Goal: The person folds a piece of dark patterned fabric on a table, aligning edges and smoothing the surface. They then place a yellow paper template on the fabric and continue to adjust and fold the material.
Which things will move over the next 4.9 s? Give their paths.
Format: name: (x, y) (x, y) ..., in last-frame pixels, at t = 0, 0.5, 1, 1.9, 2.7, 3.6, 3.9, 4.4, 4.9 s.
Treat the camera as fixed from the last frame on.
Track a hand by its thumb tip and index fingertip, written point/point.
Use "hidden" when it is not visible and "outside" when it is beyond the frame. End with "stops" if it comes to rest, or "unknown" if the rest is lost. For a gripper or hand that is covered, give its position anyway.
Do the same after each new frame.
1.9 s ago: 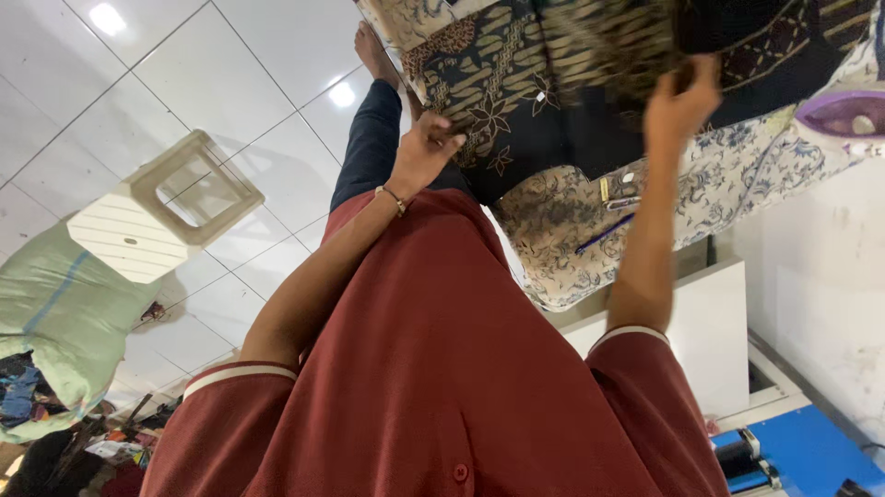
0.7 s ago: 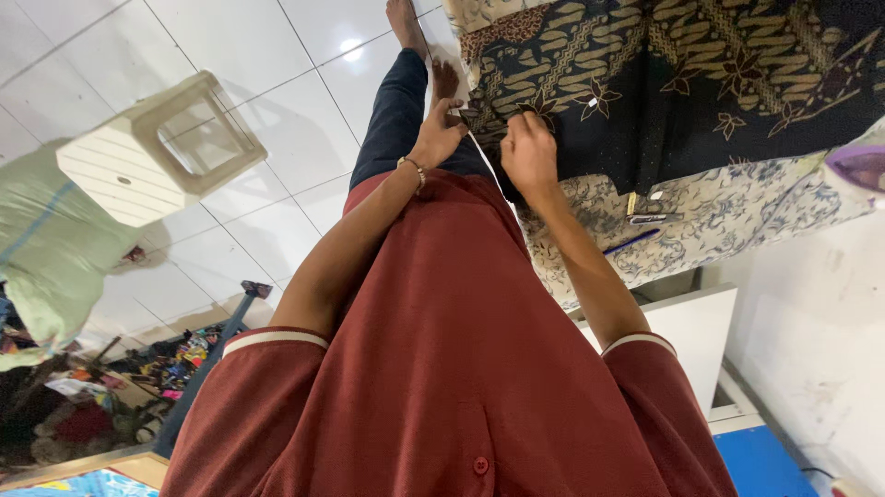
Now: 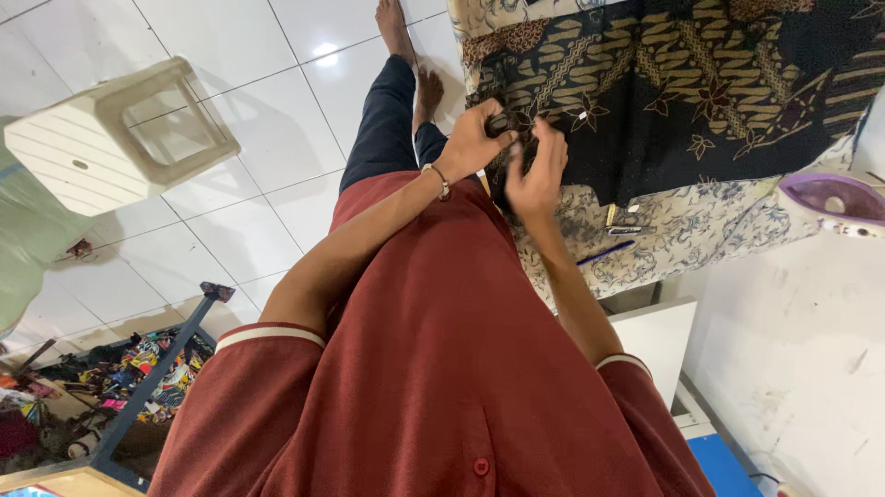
stack of black and gold batik fabric panels: (643, 90) (643, 98) (633, 94) (615, 90) (616, 90) (617, 85) (618, 88) stops
left hand: (515, 134)/(501, 124) (519, 125)/(498, 112) (462, 129)/(448, 105) (450, 113)/(451, 118) (454, 113)/(454, 117) (456, 110)/(454, 116) (456, 108)/(460, 116) (459, 118)/(449, 109) (451, 118)/(446, 114)
right hand: (514, 144)/(533, 120) (635, 127)/(639, 129) (667, 107)/(710, 96) (472, 142)/(487, 123) (493, 128)/(498, 126) (474, 128)/(474, 127) (478, 131)/(477, 131) (590, 118)/(588, 126) (734, 86)/(768, 70)

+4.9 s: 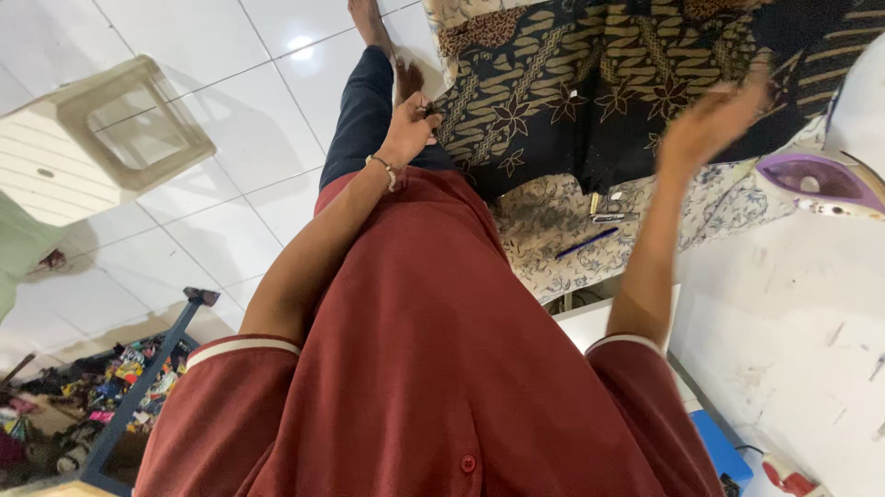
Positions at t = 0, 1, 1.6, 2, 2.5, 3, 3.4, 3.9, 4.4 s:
stack of black and gold batik fabric panels: (615, 86) (614, 87) (617, 97) (619, 97) (613, 91) (616, 91) (615, 98) (623, 104) (628, 98)
left hand: (441, 115)/(435, 111) (437, 109)/(432, 111) (439, 110)/(433, 110) (437, 111)/(435, 111) (440, 110)/(431, 111) (443, 110)/(433, 111) (445, 115)/(437, 116) (444, 119)/(436, 114) (567, 139)/(552, 90)
right hand: (726, 80)/(759, 64) (492, 121)/(496, 121) (588, 107)/(587, 114) (772, 93)/(811, 71) (476, 125)/(483, 111) (496, 128)/(499, 124) (556, 129)/(558, 125) (649, 114)/(651, 119) (594, 125)/(598, 124)

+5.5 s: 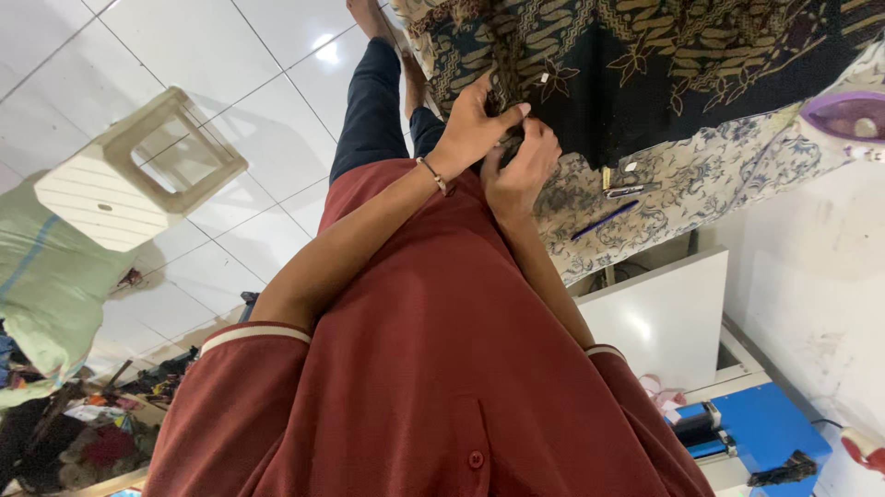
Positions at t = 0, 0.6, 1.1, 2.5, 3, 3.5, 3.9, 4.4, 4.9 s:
stack of black and gold batik fabric panels: (608, 69) (601, 74) (605, 72) (603, 65) (603, 75) (619, 74) (613, 74) (623, 69) (675, 59)
left hand: (524, 112)/(520, 92) (511, 91)/(495, 108) (518, 93)/(499, 112) (456, 111)/(448, 110) (504, 125)/(483, 118) (464, 96)/(435, 70) (458, 101)/(437, 88) (469, 116)/(459, 117) (497, 103)/(471, 110)
right hand: (497, 143)/(527, 116) (506, 157)/(515, 152) (578, 148)/(595, 116) (483, 111)/(486, 108) (470, 144)/(497, 121) (587, 122)/(590, 128) (703, 88)/(711, 91) (553, 115)/(581, 94) (595, 98)/(603, 109)

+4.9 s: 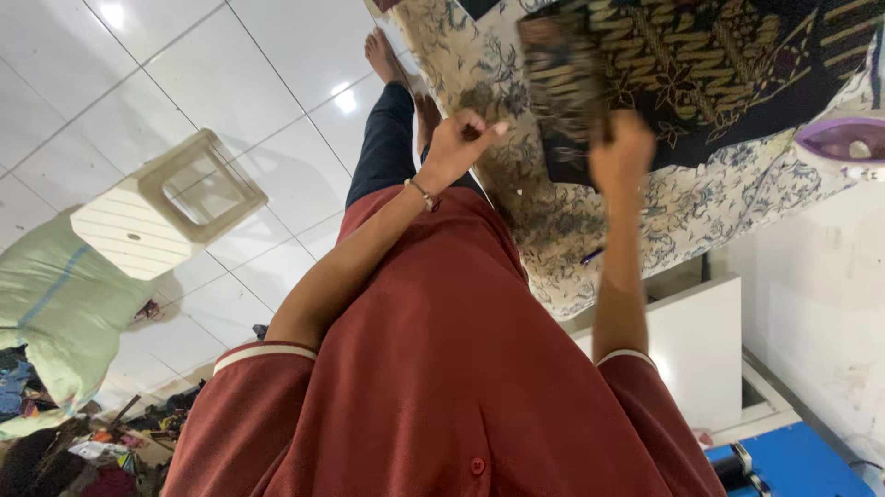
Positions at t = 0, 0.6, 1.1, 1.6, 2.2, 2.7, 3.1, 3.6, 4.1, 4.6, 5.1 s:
stack of black and gold batik fabric panels: (671, 83) (716, 65) (713, 81) (697, 92) (618, 125) (613, 134) (679, 200) (728, 198) (720, 172) (523, 177) (598, 145)
left hand: (501, 129)/(477, 137) (469, 115)/(457, 114) (512, 81)/(500, 75) (641, 26)/outside (641, 48)/(603, 33) (661, 113)/(647, 86) (716, 222)/(715, 166) (793, 224)/(792, 182) (728, 91)/(748, 63) (493, 91)/(524, 66) (536, 28)/outside
right hand: (596, 123)/(605, 132) (660, 123)/(701, 115) (683, 126)/(739, 131) (681, 137)/(716, 136) (463, 218)/(475, 202) (595, 207)/(593, 213) (668, 271)/(661, 231) (759, 292)/(761, 220) (735, 300)/(802, 248) (564, 253)/(587, 226) (626, 274)/(661, 248)

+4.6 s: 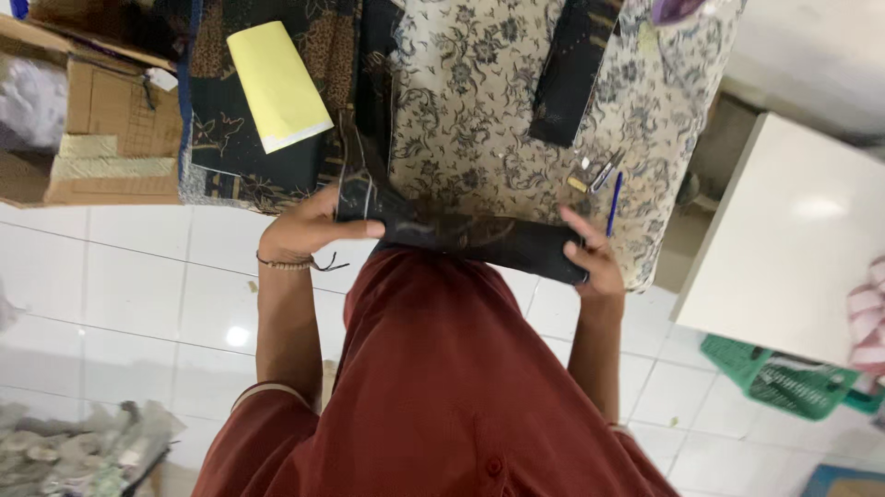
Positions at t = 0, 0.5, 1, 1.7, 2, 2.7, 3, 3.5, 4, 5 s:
stack of black and gold batik fabric panels: (463, 235) (456, 190) (446, 202) (421, 246) (437, 274) (448, 275) (429, 255) (429, 249) (400, 219) (390, 229)
left hand: (379, 225)/(387, 194) (356, 188)/(348, 162) (341, 195)/(329, 158) (305, 276)/(269, 234) (332, 331)/(323, 296) (328, 306)/(322, 262) (321, 286)/(325, 245) (372, 279)/(375, 246) (377, 277)/(381, 248) (391, 252)/(395, 229)
right hand: (560, 243)/(559, 209) (581, 228)/(588, 187) (558, 215)/(562, 182) (529, 286)/(525, 265) (552, 336)/(550, 310) (543, 325)/(568, 249) (425, 335)/(406, 268) (362, 348)/(284, 312) (349, 333)/(278, 312) (359, 339)/(336, 279)

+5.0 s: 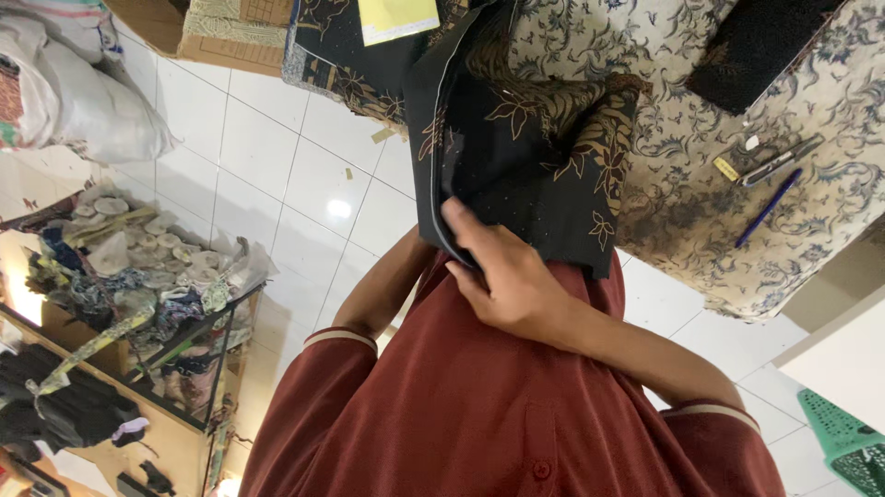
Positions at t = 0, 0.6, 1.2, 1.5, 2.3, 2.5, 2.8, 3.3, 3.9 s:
stack of black and gold batik fabric panels: (512, 159) (513, 155) (556, 93) (629, 39) outside outside (714, 119) (680, 76) (628, 117)
left hand: (496, 183)/(510, 159) (500, 172)/(513, 150) (394, 92)/(394, 61) outside outside outside (563, 120)/(588, 79) outside (522, 125)/(533, 114)
right hand: (451, 267)/(450, 199) (453, 260)/(469, 217) (724, 82)/(743, 103) outside/(861, 63) outside outside (872, 236)/outside (859, 88)/(877, 78) (655, 208)/(656, 187)

